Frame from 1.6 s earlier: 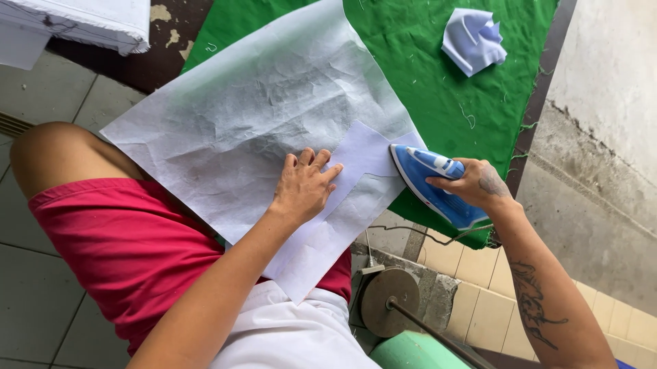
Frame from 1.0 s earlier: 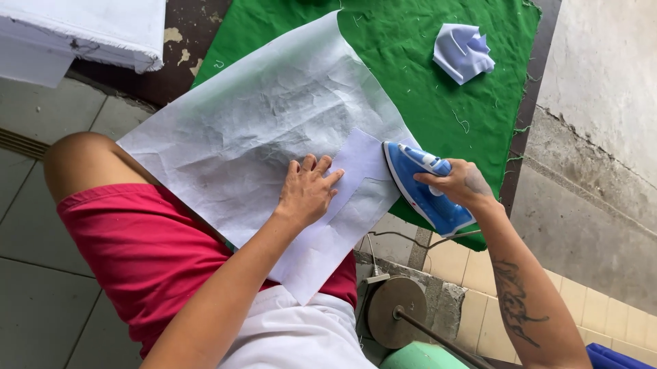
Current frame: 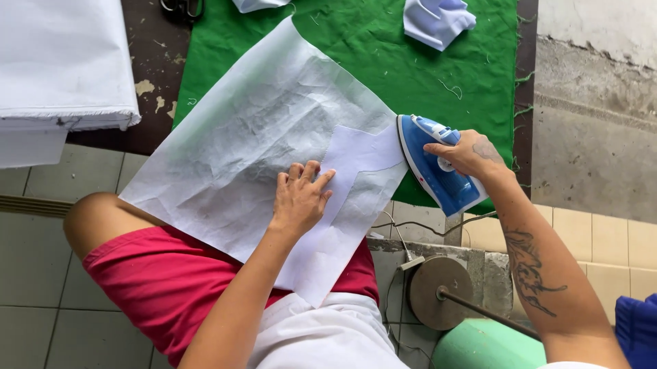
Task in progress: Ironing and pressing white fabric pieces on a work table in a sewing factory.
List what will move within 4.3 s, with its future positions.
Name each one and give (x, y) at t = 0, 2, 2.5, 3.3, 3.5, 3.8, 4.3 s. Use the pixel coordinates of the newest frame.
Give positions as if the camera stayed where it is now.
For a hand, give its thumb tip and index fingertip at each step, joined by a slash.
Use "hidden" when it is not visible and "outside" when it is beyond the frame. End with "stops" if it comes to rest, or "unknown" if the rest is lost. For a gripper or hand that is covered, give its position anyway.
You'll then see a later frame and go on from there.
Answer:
blue and white steam iron: (438, 164) (513, 121) stops
white interfacing sheet with attached fabric piece: (269, 159) outside (269, 137) (278, 154) (271, 152) (272, 154) (269, 158)
left hand: (328, 195)/(331, 178) outside (249, 212)/(254, 212) (230, 209)/(232, 215) (227, 208)/(232, 210) (226, 212)/(230, 211) (229, 209)/(232, 205)
right hand: (425, 150)/(447, 163) (301, 190)/(262, 186) (340, 189)/(344, 163) (388, 201)/(378, 189) (415, 199)/(410, 193) (459, 238)/(454, 232) (450, 285)/(446, 278)

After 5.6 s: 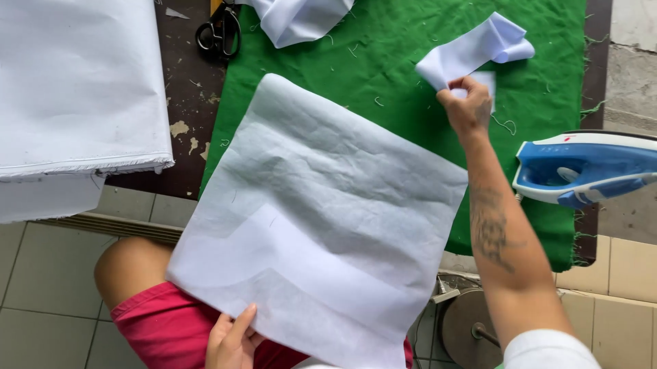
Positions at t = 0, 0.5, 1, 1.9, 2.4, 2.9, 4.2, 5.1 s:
white interfacing sheet with attached fabric piece: (318, 225) (291, 234) (266, 241) (260, 241) (260, 241) (260, 241) (276, 242) (128, 200)
long white fabric strip: (474, 56) (452, 100) (454, 143) (357, 221) (387, 258) (387, 253) (389, 155) (389, 155)
right hand: (442, 93)/(445, 90) (450, 163)/(457, 162) (442, 190)/(421, 181) (422, 193)/(411, 184) (411, 176)/(390, 146) (437, 280)/(404, 239) (417, 202)/(418, 224) (333, 266)/(342, 224)

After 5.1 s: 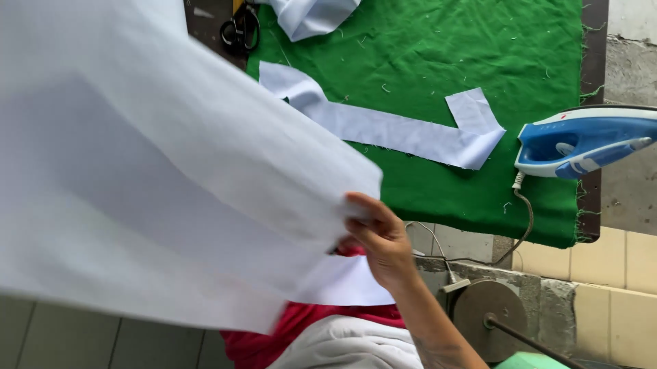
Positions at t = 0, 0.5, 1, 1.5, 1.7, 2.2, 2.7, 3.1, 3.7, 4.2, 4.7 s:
white interfacing sheet with attached fabric piece: (164, 174) outside (340, 26) (340, 26) (340, 26) (340, 26) (340, 26) (340, 26) (340, 26) (340, 26) (337, 6)
long white fabric strip: (390, 130) (390, 130) (390, 130) (362, 167) (345, 174) (322, 246) (332, 161) (333, 163) (307, 154) (206, 152) (206, 152)
right hand: (347, 225)/(354, 189) (295, 29)/(322, 0) (352, 121)/(350, 104) (366, 185)/(372, 188) (382, 196)/(371, 189) (417, 171)/(393, 158) (471, 120)/(460, 117) (476, 133)/(460, 131) (459, 145)/(463, 136) (456, 172)/(481, 155) (353, 68)/(360, 81)

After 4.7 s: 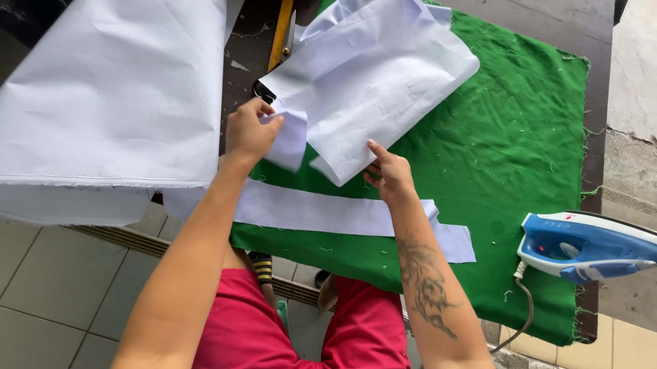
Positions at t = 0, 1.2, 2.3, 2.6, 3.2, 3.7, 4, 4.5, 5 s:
white interfacing sheet with attached fabric piece: (370, 90) (553, 82) (421, 192) (430, 203) (386, 205) (391, 199) (393, 206) (393, 217) (386, 207)
left hand: (279, 120)/(273, 116) (217, 24)/(217, 11) (292, 178)/(272, 160) (298, 163)/(281, 132) (281, 211)/(289, 188) (294, 211)/(296, 189) (315, 214)/(318, 189) (364, 235)/(366, 201) (359, 225)/(362, 197)
right hand: (373, 140)/(377, 150) outside (440, 226)/(444, 216) (458, 235)/(458, 236) (430, 302)/(426, 306) (453, 294)/(454, 302) (454, 295)/(456, 302) (440, 241)/(452, 230) (396, 206)/(408, 182)

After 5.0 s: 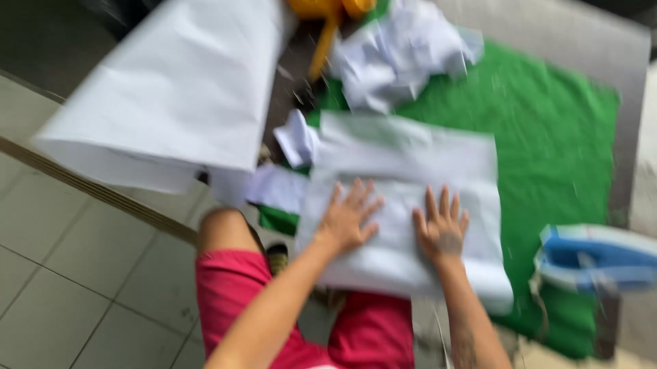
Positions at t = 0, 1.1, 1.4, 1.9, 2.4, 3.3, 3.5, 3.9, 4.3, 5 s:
white interfacing sheet with attached fabric piece: (406, 210) (433, 184) (429, 187) (414, 209) (404, 203) (396, 201) (401, 202) (399, 198) (405, 197) (410, 183)
long white fabric strip: (272, 189) (272, 189) (411, 225) (300, 199) (300, 199) (283, 204) (286, 203) (278, 201) (278, 201) (389, 223)
left hand: (378, 227)/(383, 201) (422, 194)/(433, 202) (428, 203)/(437, 206) (448, 285)/(450, 257) (439, 262)/(451, 233) (272, 195)/(270, 183) (270, 192)/(279, 172) (387, 215)/(391, 192) (425, 248)/(434, 218) (410, 189)/(408, 207)
right hand: (415, 213)/(428, 192) (486, 273)/(505, 282) (481, 272)/(491, 283) (520, 293)/(504, 292) (494, 301)/(496, 300) (502, 296)/(503, 294) (500, 291)/(501, 293) (499, 289)/(503, 288) (511, 294)/(513, 292) (464, 267)/(466, 253)

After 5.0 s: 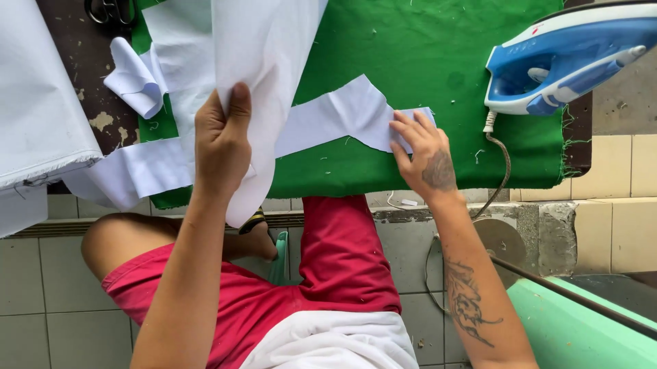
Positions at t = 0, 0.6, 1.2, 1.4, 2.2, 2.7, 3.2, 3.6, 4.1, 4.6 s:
white interfacing sheet with attached fabric piece: (241, 77) (268, 76) (285, 86) (281, 79) (307, 96) (308, 99) (301, 96) (304, 95) (304, 89) (304, 89)
long white fabric strip: (298, 128) (326, 130) (150, 171) (147, 170) stops
left hand: (245, 85)/(260, 111) (311, 123)/(321, 91) (330, 139)/(344, 109) (332, 142)/(346, 110) (323, 145)/(318, 106) (324, 145)/(321, 105) (212, 73)/(173, 51) (201, 64)/(172, 68) (220, 60)/(168, 39) (335, 133)/(328, 94)
right hand: (392, 140)/(389, 123) (331, 137)/(336, 108) (350, 132)/(361, 108) (363, 135)/(379, 108) (447, 175)/(451, 173) (372, 133)/(381, 108) (414, 77)/(437, 60) (417, 53)/(430, 54) (400, 64)/(416, 45) (354, 125)/(362, 89)

